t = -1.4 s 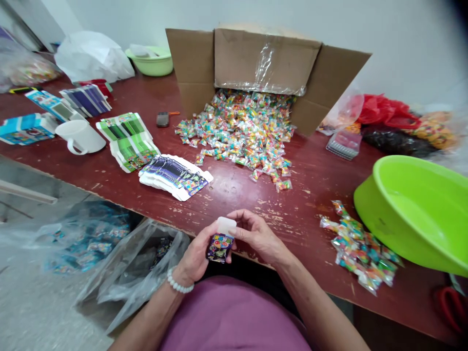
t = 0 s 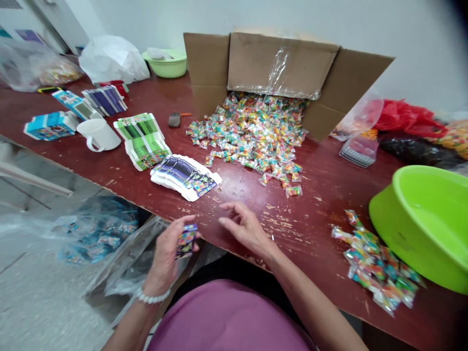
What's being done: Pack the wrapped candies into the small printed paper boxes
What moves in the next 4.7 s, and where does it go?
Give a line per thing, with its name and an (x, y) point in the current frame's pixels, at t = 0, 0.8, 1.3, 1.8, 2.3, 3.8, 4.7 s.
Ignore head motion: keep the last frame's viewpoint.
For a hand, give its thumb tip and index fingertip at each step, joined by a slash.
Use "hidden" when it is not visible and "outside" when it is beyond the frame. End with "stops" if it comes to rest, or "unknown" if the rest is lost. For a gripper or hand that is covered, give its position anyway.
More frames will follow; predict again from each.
purple printed paper box: hidden (208, 214) (223, 246) (221, 246) (225, 250) (232, 248) (227, 252)
left hand: (186, 222)/(193, 217) (179, 213)/(179, 201) (215, 253)/(240, 248) (232, 257)/(235, 258) (234, 267)/(237, 255) (232, 240)/(230, 230) (222, 223)/(237, 222)
right hand: (220, 220)/(219, 210) (219, 193)/(223, 194) (232, 217)/(231, 210) (234, 238)/(228, 233) (236, 246)/(237, 248) (238, 228)/(239, 224) (236, 233)/(238, 237)

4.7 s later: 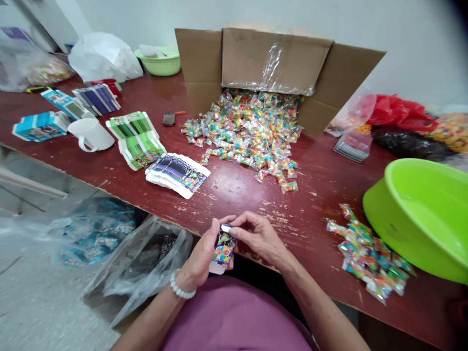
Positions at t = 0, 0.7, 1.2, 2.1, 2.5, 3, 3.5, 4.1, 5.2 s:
purple printed paper box: (223, 249) (227, 236) (217, 225) (232, 240) (228, 246) (224, 248) (225, 246) (216, 242) hidden
left hand: (218, 220)/(234, 219) (229, 212)/(232, 207) (221, 215)/(214, 202) (241, 246)/(243, 228) (230, 223)/(241, 231) (224, 216)/(240, 226) (223, 218)/(240, 223) (214, 217)/(221, 217) (198, 191)/(186, 183)
right hand: (232, 230)/(233, 233) (238, 220)/(231, 214) (287, 185)/(291, 187) (240, 224)/(236, 230) (240, 232)/(237, 222) (237, 232)/(236, 238) (232, 229)/(236, 233) (213, 256)/(211, 222) (224, 224)/(221, 218)

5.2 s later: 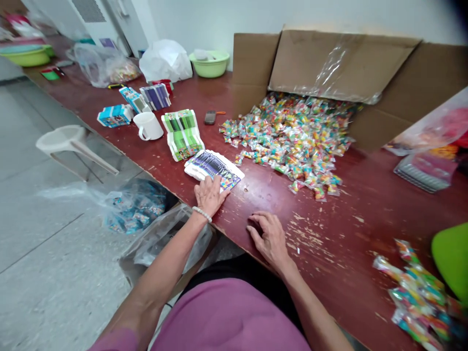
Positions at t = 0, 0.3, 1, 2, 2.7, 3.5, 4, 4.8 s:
purple printed paper box: (225, 179) (228, 181) (248, 196) (257, 254) (257, 235) (268, 229) (265, 245) (266, 244)
left hand: (230, 188)/(220, 179) (225, 191)/(222, 182) (247, 196)/(241, 192) (266, 264)/(272, 258) (274, 250)/(268, 248) (268, 234)/(261, 206) (268, 230)/(262, 215) (267, 221)/(275, 224)
right hand: (251, 226)/(250, 220) (257, 221)/(256, 213) (265, 206)/(270, 197) (271, 246)/(264, 236) (265, 239)/(263, 235) (277, 226)/(280, 214) (276, 228)/(275, 223) (278, 224)/(279, 230)

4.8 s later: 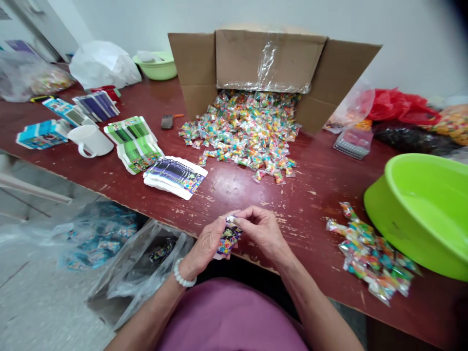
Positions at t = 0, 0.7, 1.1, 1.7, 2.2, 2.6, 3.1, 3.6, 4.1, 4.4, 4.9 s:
purple printed paper box: (227, 240) (223, 230) (218, 221) (227, 244) (219, 237) (216, 242) (217, 242) (215, 239) (212, 239) (215, 239) (210, 235)
colorful wrapped candy: (279, 178) (280, 176) (268, 195) (233, 227) hidden hidden hidden hidden hidden hidden hidden
left hand: (225, 217)/(239, 218) (231, 220)/(227, 212) (220, 212)/(213, 205) (233, 247)/(235, 234) (219, 215)/(233, 223) (211, 213)/(225, 223) (219, 217)/(234, 221) (216, 211)/(231, 214) (215, 212)/(228, 211) (218, 213)/(231, 213) (211, 213)/(221, 209)
right hand: (234, 218)/(237, 223) (278, 177)/(283, 174) (271, 196)/(271, 196) (239, 217)/(240, 216) (233, 220)/(235, 210) (230, 230)/(228, 227) (221, 232)/(224, 228) (220, 222)/(223, 223) (221, 224)/(220, 231) (225, 219)/(224, 225) (208, 249)/(211, 220)

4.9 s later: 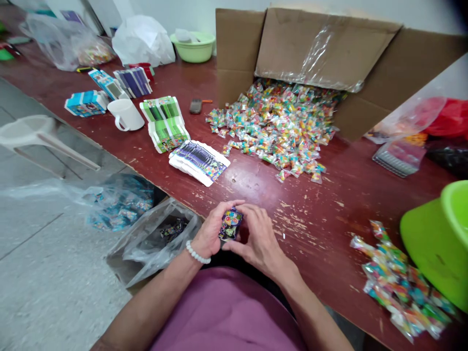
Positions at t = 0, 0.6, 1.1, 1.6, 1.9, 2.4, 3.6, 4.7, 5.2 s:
purple printed paper box: (230, 224) (221, 223) (184, 223) hidden hidden hidden hidden hidden hidden
purple printed paper box: hidden hidden (207, 165) (212, 167) (211, 171) (211, 230) (225, 226) (223, 228) (234, 214)
left hand: (234, 202)/(243, 201) (225, 205)/(230, 197) (188, 209)/(186, 200) (164, 219)/(161, 210) (171, 211)/(168, 201) (217, 235)/(237, 231) (227, 218)/(228, 209) (224, 203)/(241, 218) (237, 203)/(239, 199)
right hand: (227, 237)/(234, 210) (221, 234)/(223, 202) (191, 235)/(188, 197) (212, 175)/(226, 162) (225, 165)/(231, 166) (225, 204)/(226, 200) (236, 207)/(236, 211) (232, 207)/(233, 212) (262, 186)/(257, 185)

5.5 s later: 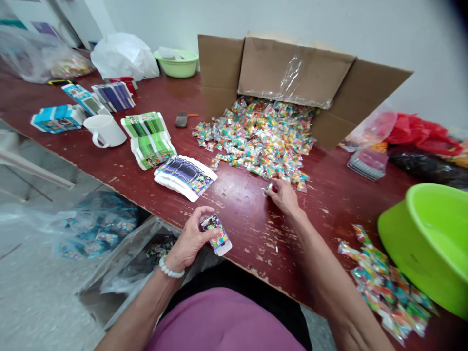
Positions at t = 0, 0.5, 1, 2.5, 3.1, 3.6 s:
purple printed paper box: (216, 233) (215, 228) (228, 248) (220, 252) (220, 253) (188, 247)
colorful wrapped candy: (268, 188) (234, 222) hidden hidden hidden hidden
left hand: (223, 229)/(215, 213) (214, 226)/(203, 222) (236, 253)/(238, 238) (223, 225)/(234, 236) (220, 227)/(229, 240) (179, 228)/(190, 226)
right hand: (268, 190)/(268, 183) (243, 218)/(244, 214) (236, 227)/(233, 226) (230, 239)/(228, 240) (222, 249)/(221, 239) (194, 268)/(197, 222)

